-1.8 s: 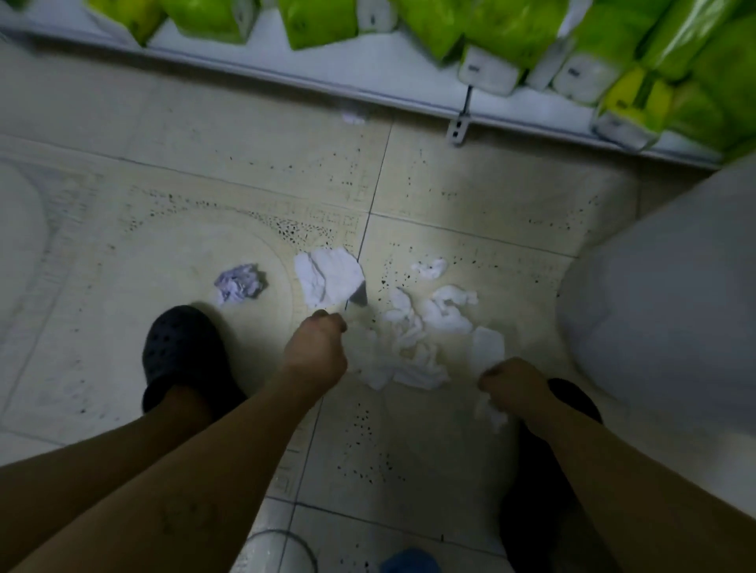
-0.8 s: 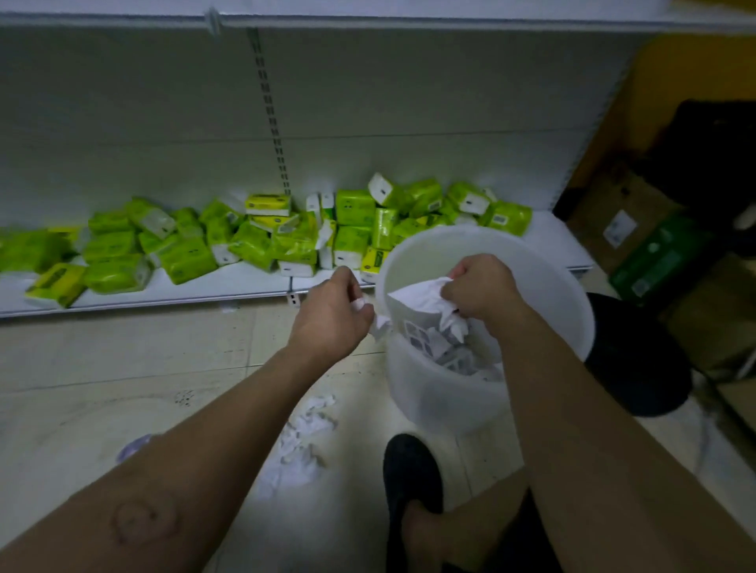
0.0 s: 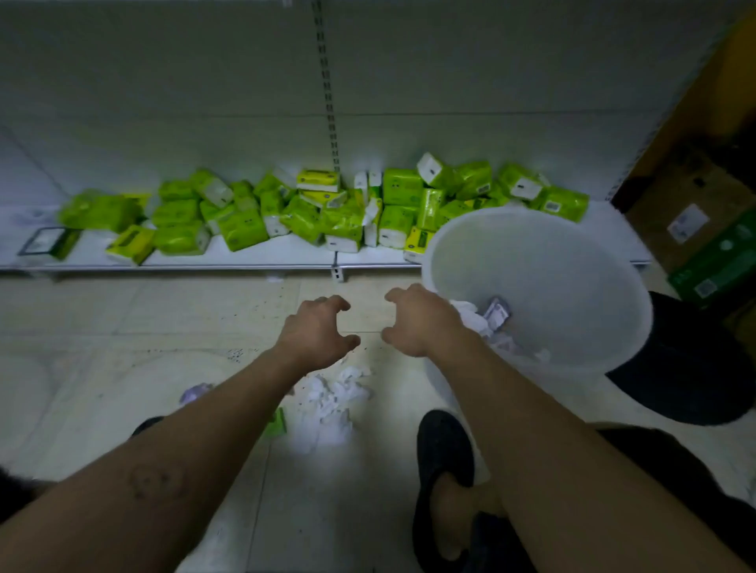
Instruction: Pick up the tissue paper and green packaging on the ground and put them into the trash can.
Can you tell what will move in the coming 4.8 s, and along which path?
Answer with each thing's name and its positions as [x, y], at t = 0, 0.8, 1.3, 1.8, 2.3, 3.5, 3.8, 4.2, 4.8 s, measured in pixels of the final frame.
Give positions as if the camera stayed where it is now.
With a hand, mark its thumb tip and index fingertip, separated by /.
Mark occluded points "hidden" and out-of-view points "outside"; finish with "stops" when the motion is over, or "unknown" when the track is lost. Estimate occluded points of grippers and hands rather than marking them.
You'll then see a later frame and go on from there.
small green packet: [275, 422] [275, 422] [270, 421] [267, 368] [349, 288] hidden hidden hidden hidden
crumpled white tissue: [330, 428] [330, 428] [329, 443] [322, 370] [431, 288] hidden hidden hidden hidden
left hand: [361, 337]/[346, 303] [260, 434]/[248, 414] [275, 428]/[263, 411] [276, 379]/[259, 357] [362, 304]/[341, 274] [296, 356]/[274, 311] [215, 387]/[197, 349] [203, 416]/[188, 395] [211, 411]/[205, 400]
right hand: [384, 329]/[388, 295] [321, 445]/[329, 418] [340, 436]/[342, 431] [329, 369]/[326, 372] [441, 292]/[435, 283] [342, 370]/[359, 312] [279, 390]/[293, 336] [262, 398]/[274, 365] [251, 409]/[249, 395]

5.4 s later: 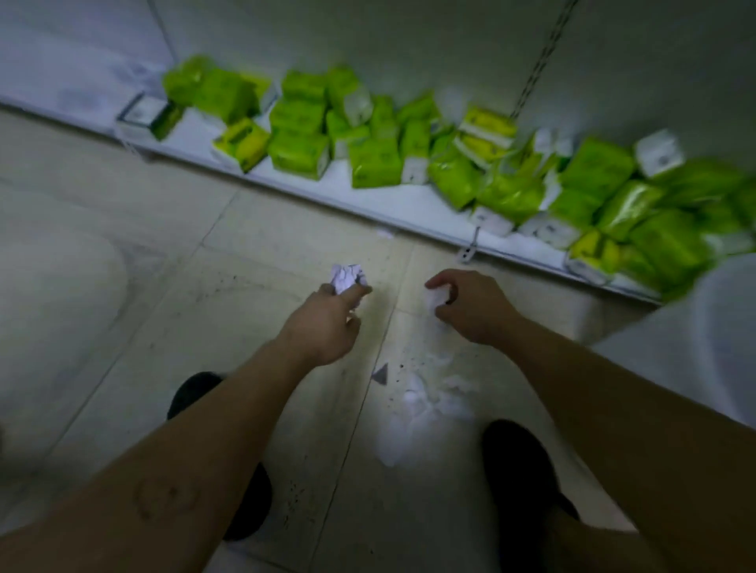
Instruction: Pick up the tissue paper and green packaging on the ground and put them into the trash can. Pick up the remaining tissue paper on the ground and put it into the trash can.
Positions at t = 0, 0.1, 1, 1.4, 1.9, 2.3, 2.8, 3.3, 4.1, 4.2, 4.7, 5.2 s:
crumpled printed paper ball: [347, 279] [404, 264] hidden hidden hidden hidden hidden hidden hidden hidden hidden hidden
flat white tissue sheet: [438, 297] [502, 272] hidden hidden hidden hidden hidden hidden hidden hidden hidden hidden
gray triangular scrap: [380, 375] [380, 375] [380, 375] [380, 375] [380, 375] [380, 375] [383, 371] [434, 318] hidden hidden hidden hidden
twisted white tissue piece: [415, 395] [415, 395] [415, 395] [415, 395] [415, 395] [415, 395] [411, 388] [462, 345] hidden hidden hidden hidden
left hand: [357, 317]/[368, 286] [408, 299]/[422, 268] outside [556, 411]/[522, 335] [390, 406]/[373, 363] [386, 378]/[369, 361] [385, 376]/[380, 373] [432, 318]/[431, 329] outside outside/[708, 377] [516, 418]/[488, 382] [415, 442]/[402, 414]
right hand: [440, 309]/[427, 289] [511, 293]/[507, 263] outside [635, 443]/[642, 341] [456, 438]/[467, 405] [412, 388]/[423, 365] [414, 379]/[419, 385] [478, 339]/[488, 342] outside outside [645, 437]/[644, 375] [468, 448]/[473, 418]

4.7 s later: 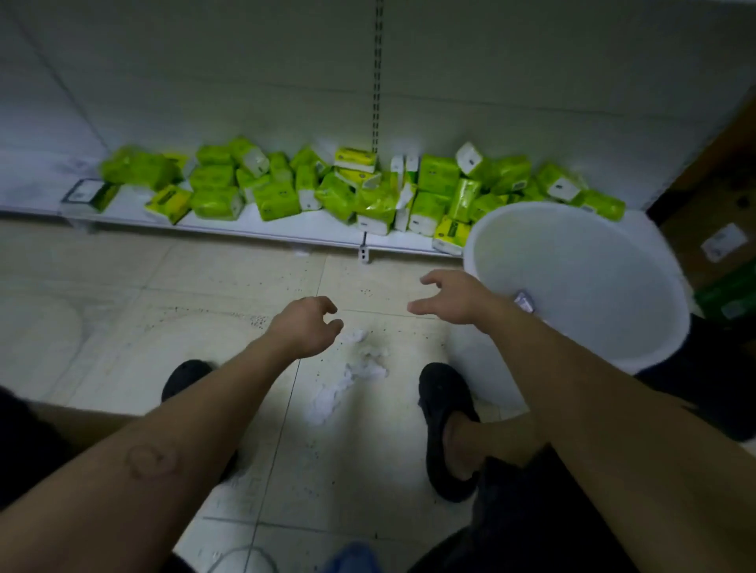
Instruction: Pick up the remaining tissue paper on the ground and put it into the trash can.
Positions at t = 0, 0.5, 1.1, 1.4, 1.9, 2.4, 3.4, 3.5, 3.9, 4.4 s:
thin white tissue piece: [323, 405] [323, 405] [321, 405] [316, 380] [335, 285] [499, 263] hidden hidden hidden hidden
small crumpled white tissue: [369, 370] [369, 370] [366, 383] [355, 353] [370, 269] [557, 262] hidden hidden hidden hidden
narrow white tissue strip: [345, 382] [345, 382] [345, 382] [345, 382] [345, 382] [345, 382] [345, 382] [345, 382] [345, 382] [333, 367]
left hand: [343, 318]/[333, 306] [316, 381]/[310, 368] [319, 404]/[316, 405] [310, 369]/[307, 379] [325, 283]/[321, 285] [480, 267]/[476, 263] [361, 328]/[352, 311] [348, 344]/[340, 329] [346, 388]/[345, 375] [338, 383]/[340, 371]
right hand: [404, 304]/[420, 278] [355, 375]/[365, 360] [358, 390]/[362, 388] [357, 352]/[359, 354] [371, 280]/[370, 274] [554, 249]/[565, 252] [395, 335]/[402, 317] [389, 344]/[397, 329] [361, 365]/[366, 356] [362, 374]/[366, 359]

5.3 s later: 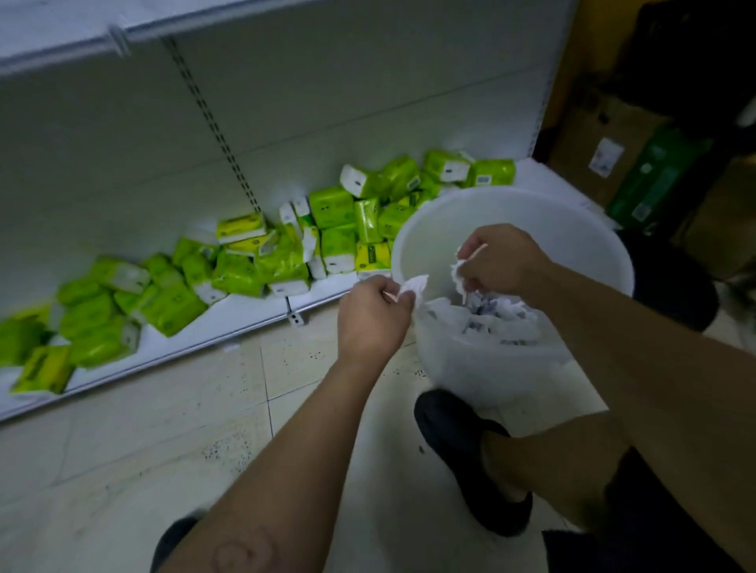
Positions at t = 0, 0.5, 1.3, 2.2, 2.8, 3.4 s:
small curled white tissue scrap: [327, 409] [327, 409] [327, 409] [333, 405] [356, 405] [415, 279]
left hand: [409, 290]/[404, 293] [412, 309]/[392, 284] [286, 424]/[271, 404] [337, 416]/[324, 399] [353, 397]/[353, 413] [418, 292]/[413, 290]
right hand: [465, 272]/[463, 267] [433, 291]/[439, 275] [322, 401]/[329, 372] [418, 449]/[430, 450] [409, 420]/[413, 428] [479, 288]/[473, 294]

